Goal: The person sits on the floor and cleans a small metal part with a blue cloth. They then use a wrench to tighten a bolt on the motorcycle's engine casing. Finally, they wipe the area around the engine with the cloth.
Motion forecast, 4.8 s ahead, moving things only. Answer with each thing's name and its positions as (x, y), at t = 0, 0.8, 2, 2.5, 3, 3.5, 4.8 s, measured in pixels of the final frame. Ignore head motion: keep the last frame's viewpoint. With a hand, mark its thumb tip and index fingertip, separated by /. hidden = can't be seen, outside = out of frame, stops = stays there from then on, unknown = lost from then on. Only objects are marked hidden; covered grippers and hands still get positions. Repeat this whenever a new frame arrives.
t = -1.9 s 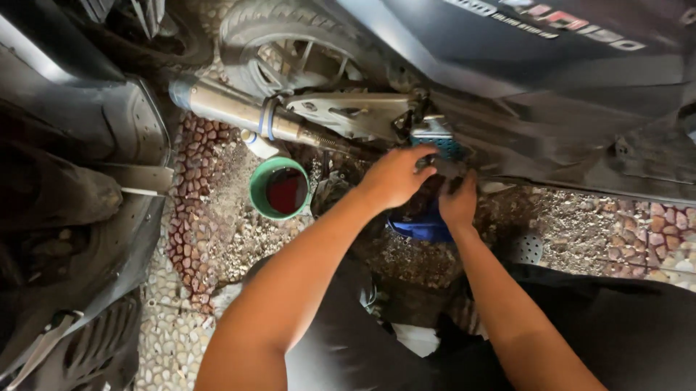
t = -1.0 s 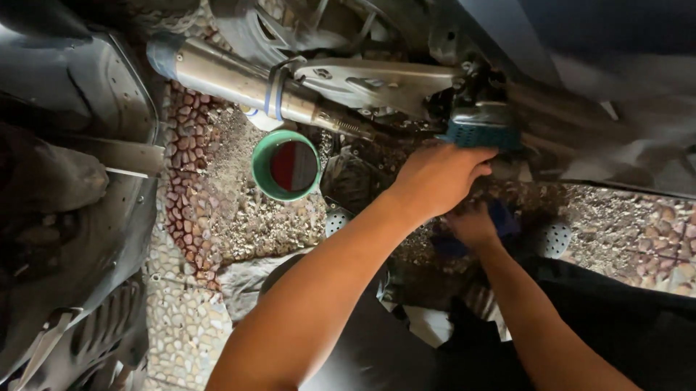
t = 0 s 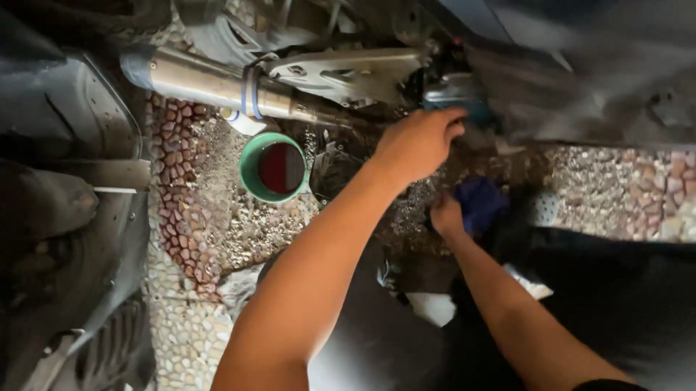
small metal wrench: hidden hidden hidden hidden hidden (450, 217) (487, 207)
left hand: (459, 131)/(465, 118) (465, 122)/(469, 106) (467, 120)/(472, 101) (465, 119)/(472, 101) (465, 118)/(472, 99) (434, 158)/(433, 159) (484, 194)/(493, 181)
right hand: (435, 198)/(435, 196) (474, 133)/(463, 125) (488, 138)/(485, 129) (487, 121)/(474, 108) (488, 116)/(474, 100) (461, 221)/(443, 244) (496, 223)/(483, 254)

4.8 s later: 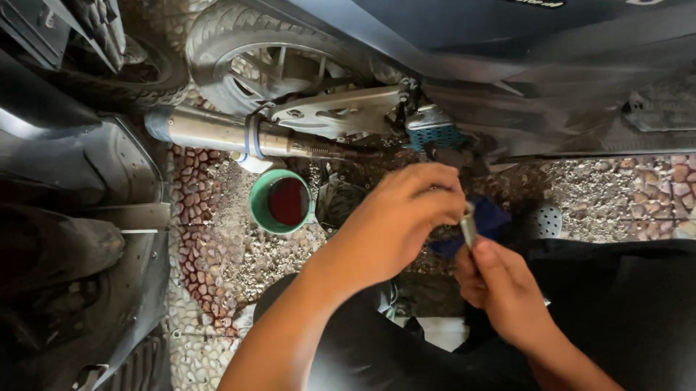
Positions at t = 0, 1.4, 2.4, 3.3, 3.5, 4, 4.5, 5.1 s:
small metal wrench: (469, 230) hidden (449, 228) (482, 205) (479, 210) (469, 213) (467, 208) (471, 186)
left hand: (448, 222)/(455, 210) (486, 222)/(500, 197) (447, 211)/(452, 208) (461, 194)/(456, 171) (467, 204)/(458, 173) (465, 207)/(476, 186) (456, 204)/(461, 176) (410, 164)/(418, 140)
right hand: (478, 246)/(469, 277) (496, 236)/(477, 264) (467, 237)/(456, 263) (489, 228)/(473, 251) (480, 231)/(466, 235) (478, 231)/(464, 225) (476, 228)/(463, 220) (469, 184)/(458, 180)

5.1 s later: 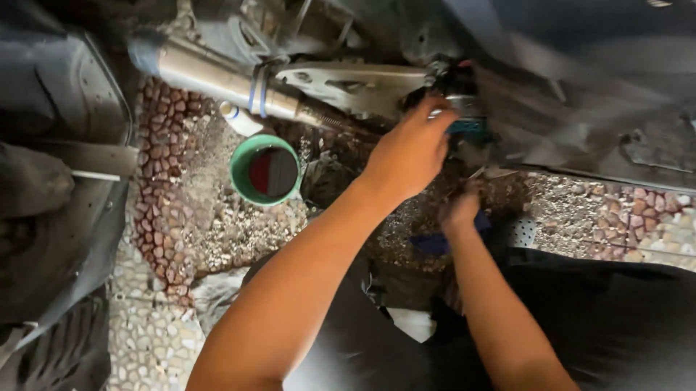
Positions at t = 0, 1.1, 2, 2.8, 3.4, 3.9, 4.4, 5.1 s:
left hand: (442, 141)/(456, 116) (448, 160)/(456, 148) (449, 147)/(461, 130) (450, 151)/(469, 124) (454, 158)/(466, 134) (452, 156)/(466, 130) (450, 160)/(468, 130) (451, 162)/(466, 128)
right hand: (470, 178)/(459, 172) (405, 131)/(443, 130) (449, 156)/(464, 145) (430, 144)/(448, 132) (406, 127)/(454, 118) (407, 130)/(452, 120) (416, 127)/(451, 128) (413, 126)/(447, 129)

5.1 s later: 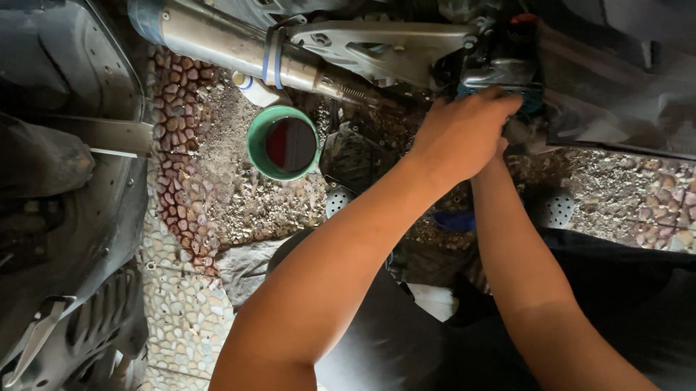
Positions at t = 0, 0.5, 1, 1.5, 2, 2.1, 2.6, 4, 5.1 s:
left hand: (496, 141)/(518, 102) (507, 123)/(524, 105) (502, 137)/(518, 119) (492, 136)/(509, 117) (493, 142)/(513, 125) (494, 142)/(518, 121) (488, 142)/(516, 119) (490, 146)/(521, 118) (485, 139)/(526, 113)
right hand: (449, 99)/(489, 103) (490, 128)/(493, 127) (502, 155)/(509, 143) (491, 142)/(493, 130) (497, 149)/(498, 138) (506, 144)/(500, 142) (525, 140)/(517, 135) (512, 140)/(497, 130) (536, 152)/(560, 145)

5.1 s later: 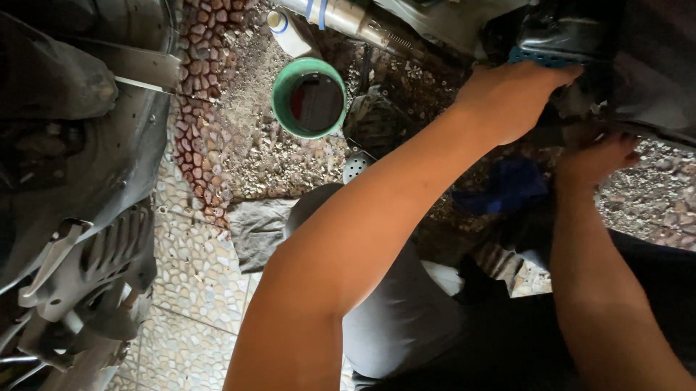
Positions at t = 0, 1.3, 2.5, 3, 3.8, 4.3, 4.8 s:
gray oil bottle with red label: hidden hidden (629, 166) (566, 175) (590, 184) (647, 206) (656, 197)
left hand: (531, 88)/(580, 62) (535, 99)/(578, 64) (543, 112)/(577, 76) (531, 115)/(548, 93) (565, 147)/(566, 120) (543, 145)/(541, 122) (535, 138)/(528, 116)
right hand: (575, 123)/(602, 117) (547, 117)/(538, 103) (598, 159)/(587, 160) (564, 179)/(576, 177) (549, 173)/(563, 187) (562, 189)/(596, 208) (496, 200)/(491, 203)

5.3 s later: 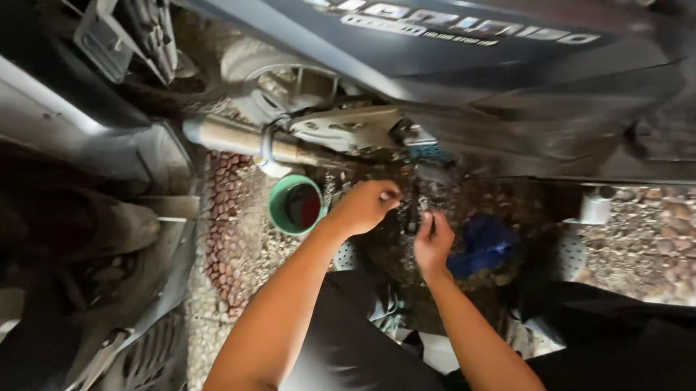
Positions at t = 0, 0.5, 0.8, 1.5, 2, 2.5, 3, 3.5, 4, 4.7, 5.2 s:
small metal wrench: hidden (405, 214) (426, 230) (458, 254) (492, 212) (516, 219) (492, 228) (513, 229) (496, 230) (501, 219) (500, 226)
blue cloth: (483, 244) (483, 244) (483, 244) (482, 247) (421, 225) (449, 225) (428, 204) (448, 209) (447, 219) (451, 217) (458, 205)
left hand: (399, 202)/(397, 197) (401, 203)/(405, 184) (410, 219)/(418, 211) (403, 207)/(411, 206) (425, 223)/(427, 204) (430, 200)/(436, 197) (436, 187)/(442, 188) (461, 216)/(460, 199) (463, 223)/(465, 195) (466, 227)/(477, 211) (466, 230)/(475, 215)
right hand: (429, 213)/(427, 214) (409, 214)/(405, 212) (410, 224)/(400, 227) (462, 264)/(462, 256) (464, 222)/(463, 224) (485, 239)/(483, 237) (500, 244)/(481, 241) (524, 246)/(512, 229) (504, 240)/(500, 210) (509, 230)/(505, 200) (506, 237)/(503, 207)

